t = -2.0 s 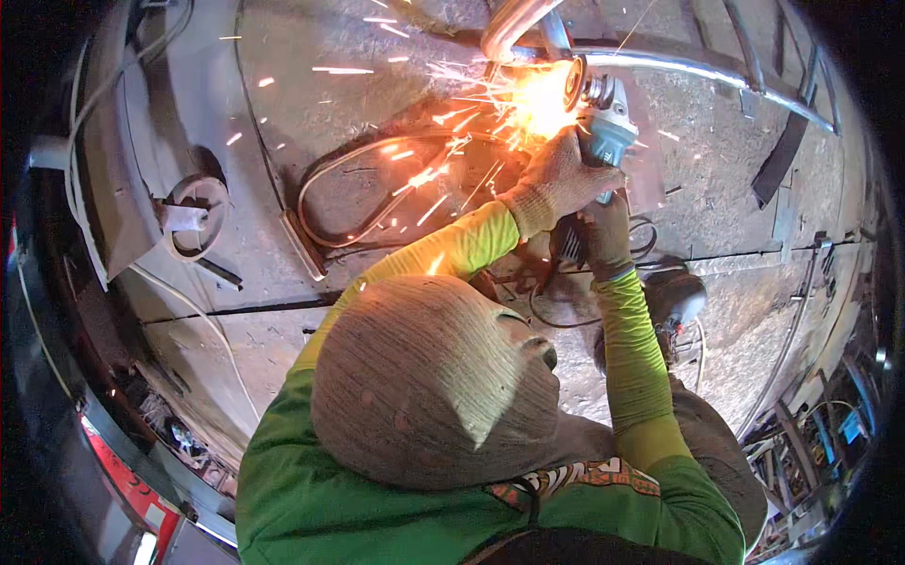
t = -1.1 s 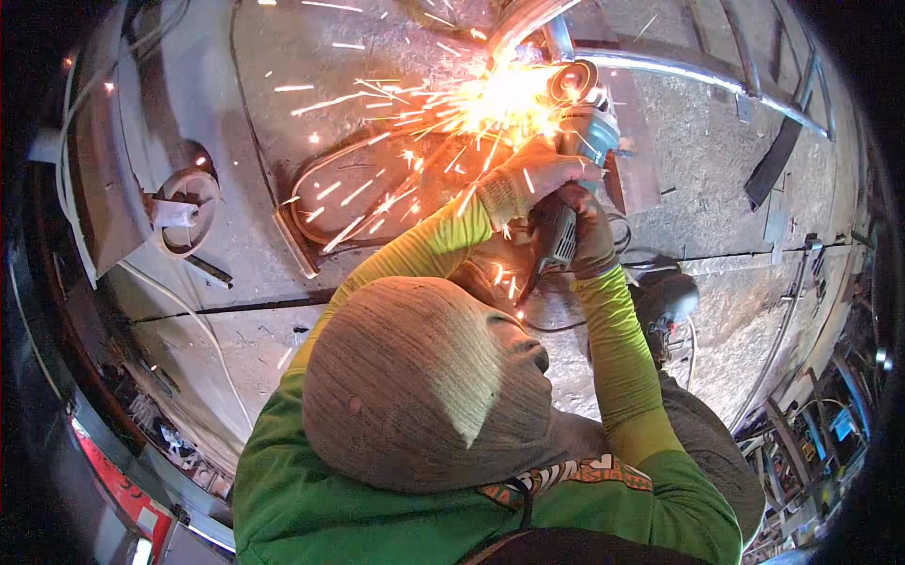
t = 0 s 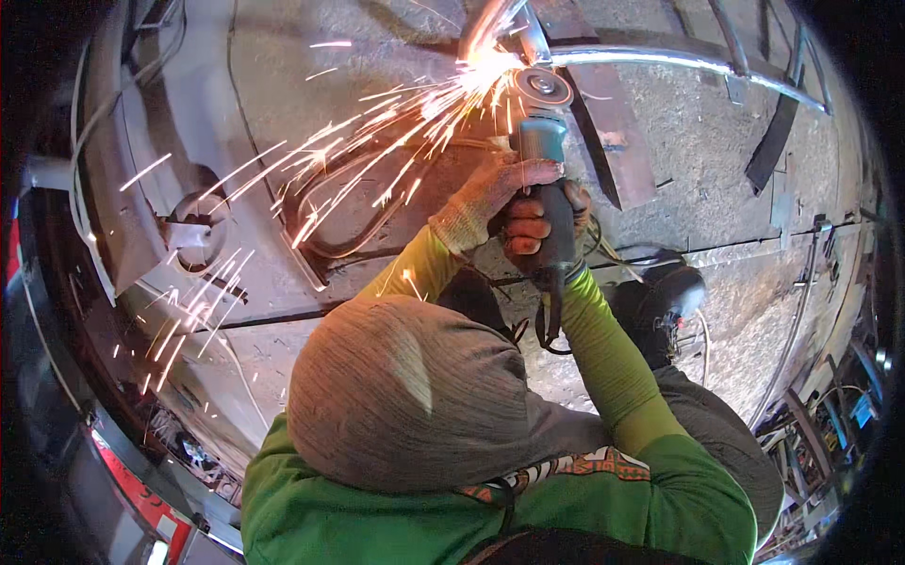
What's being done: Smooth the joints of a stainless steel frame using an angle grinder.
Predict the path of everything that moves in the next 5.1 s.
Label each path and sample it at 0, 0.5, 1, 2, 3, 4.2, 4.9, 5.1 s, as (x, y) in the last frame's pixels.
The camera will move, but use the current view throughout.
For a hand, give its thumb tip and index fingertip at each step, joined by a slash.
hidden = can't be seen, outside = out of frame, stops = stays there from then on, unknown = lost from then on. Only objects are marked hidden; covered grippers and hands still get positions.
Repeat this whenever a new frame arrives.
teal angle grinder: (543, 169) (544, 171) (534, 170) (535, 193) (497, 151) (499, 148) (500, 159) (509, 175)
left hand: (554, 171)/(549, 183) (567, 172)/(554, 177) (549, 181)/(549, 176) (540, 232)/(552, 216) (456, 227)/(441, 166) (474, 221)/(444, 163) (469, 234)/(448, 189) (487, 259)/(477, 198)
right hand: (576, 186)/(532, 182) (578, 180)/(542, 184) (578, 182)/(555, 176) (542, 228)/(534, 219) (522, 132)/(504, 125) (522, 118)/(506, 124) (535, 155)/(502, 135) (522, 175)/(505, 163)

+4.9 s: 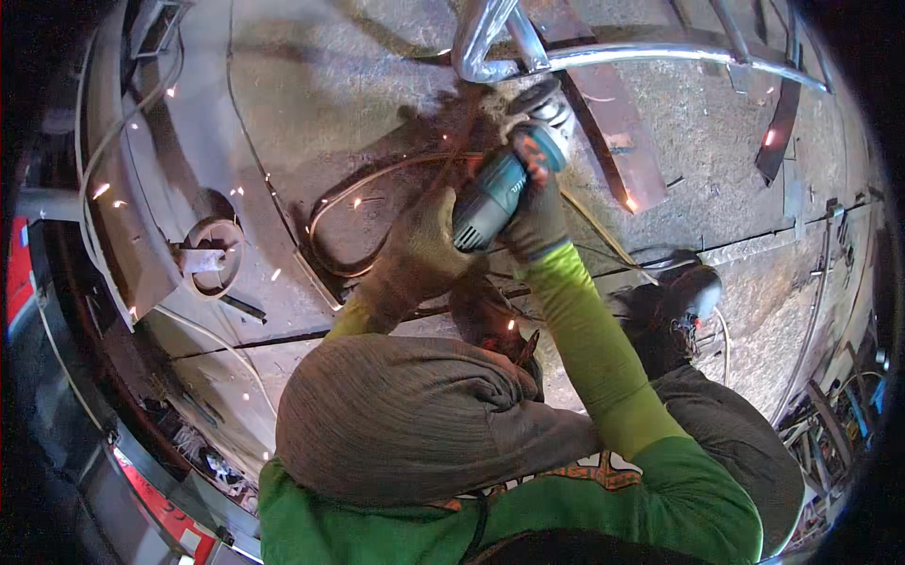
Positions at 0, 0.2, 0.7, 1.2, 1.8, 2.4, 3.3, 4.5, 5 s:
teal angle grinder: (512, 169) (522, 185) (508, 154) (512, 152) (514, 153) (495, 167) hidden (851, 241) (781, 323)
left hand: (484, 248)/(461, 202) (504, 272)/(491, 210) (488, 229)/(464, 183) (488, 212)/(467, 158) (500, 209)/(485, 160) (480, 244)/(455, 194) unknown
right hand: (547, 163)/(512, 144) (535, 184)/(517, 173) (505, 150)/(493, 141) (512, 146)/(500, 143) (508, 146)/(494, 139) (504, 170)/(490, 161) unknown

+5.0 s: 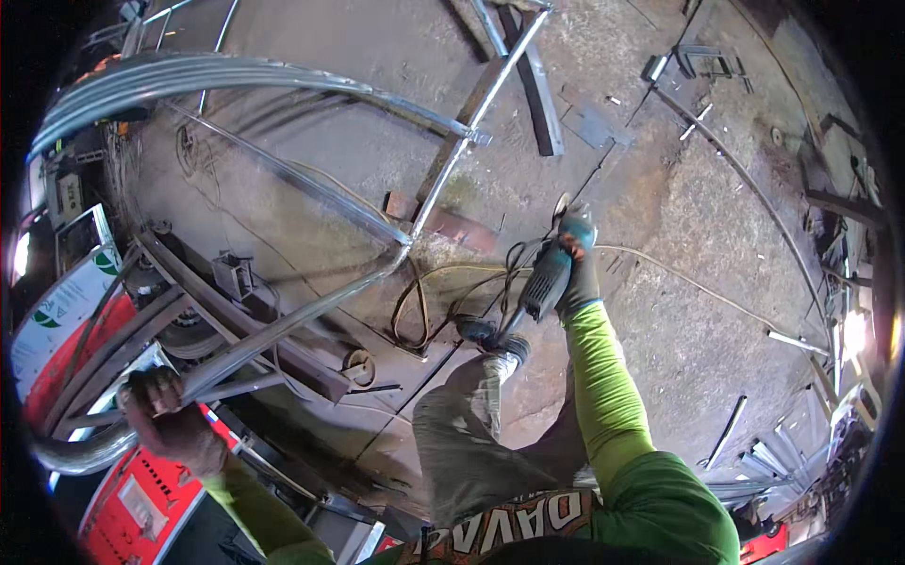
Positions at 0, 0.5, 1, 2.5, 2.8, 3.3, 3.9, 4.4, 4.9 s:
teal angle grinder: (556, 260) (574, 369) (633, 378) (159, 530) (134, 420) (81, 332) (90, 294) (86, 191) (55, 178)
left hand: (125, 397)/(144, 408) (153, 364)/(168, 365) (209, 294)/(198, 285) (225, 310)/(229, 301) (203, 382)/(195, 328) (109, 373)/(102, 344) (125, 336)/(114, 300) (118, 229)/(109, 187) (75, 195)/(59, 159)
right hand: (563, 242)/(557, 236) (586, 350)/(566, 336) (655, 362)/(620, 330) outside/(147, 473) (127, 440)/(135, 392) (78, 353)/(81, 318) (85, 315)/(84, 286) (64, 226)/(70, 184) (47, 199)/(55, 156)

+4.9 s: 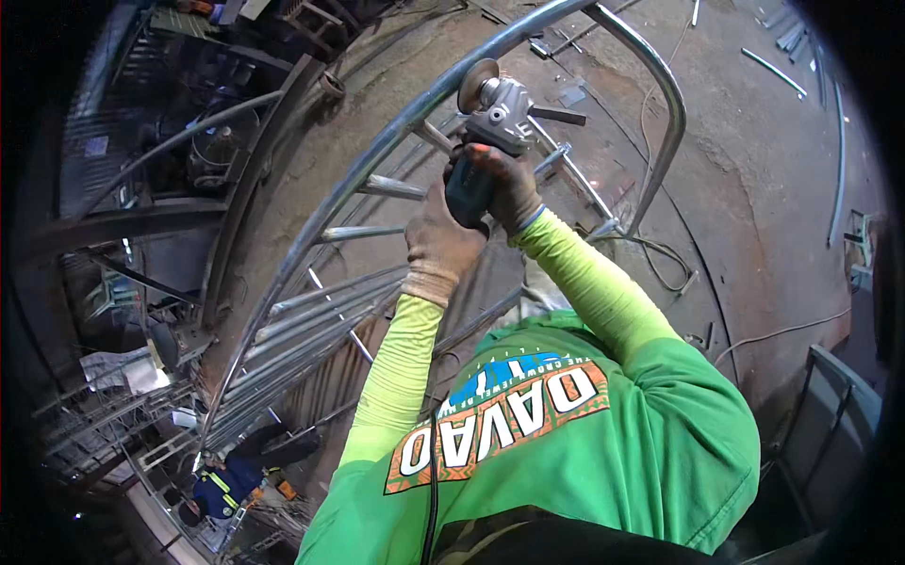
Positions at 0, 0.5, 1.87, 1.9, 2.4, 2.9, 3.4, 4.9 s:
teal angle grinder: (485, 148) (488, 133) (490, 123) (494, 119) (488, 162) (474, 162) (639, 147) (794, 273)
left hand: (480, 212)/(454, 172) (464, 205)/(441, 165) (479, 202)/(458, 175) (480, 197)/(460, 168) (477, 236)/(447, 204) (479, 235)/(459, 207) (473, 107)/(441, 70) (587, 7)/(552, 3)
right hand: (495, 148)/(471, 141) (502, 134)/(469, 122) (500, 118)/(472, 116) (504, 115)/(476, 112) (500, 157)/(463, 149) (478, 157)/(456, 155) (658, 146)/(629, 124) (824, 265)/(812, 244)

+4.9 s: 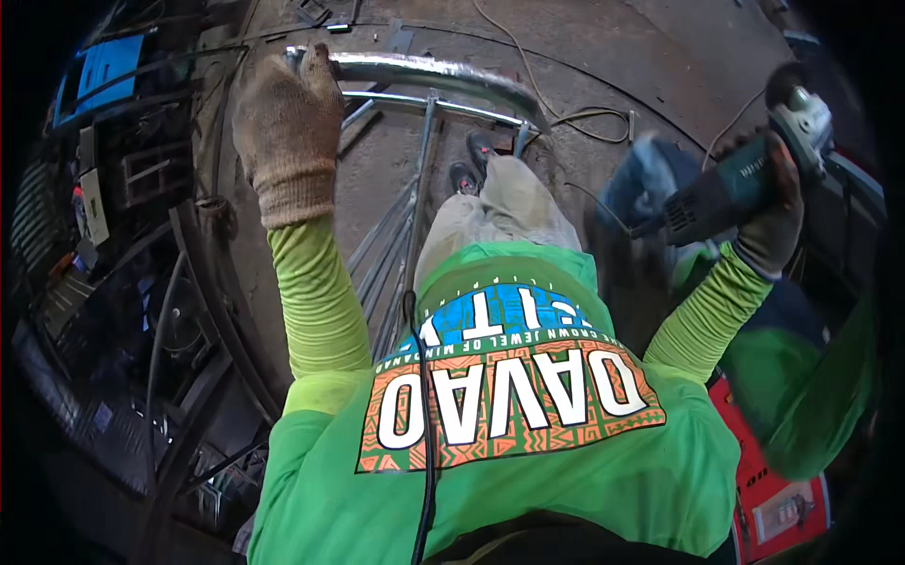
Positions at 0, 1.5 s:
teal angle grinder: (745, 177) (716, 59)
left hand: (324, 49)/(291, 74) (304, 93)/(276, 81)
right hand: (782, 161)/(758, 128) (719, 59)/(697, 44)

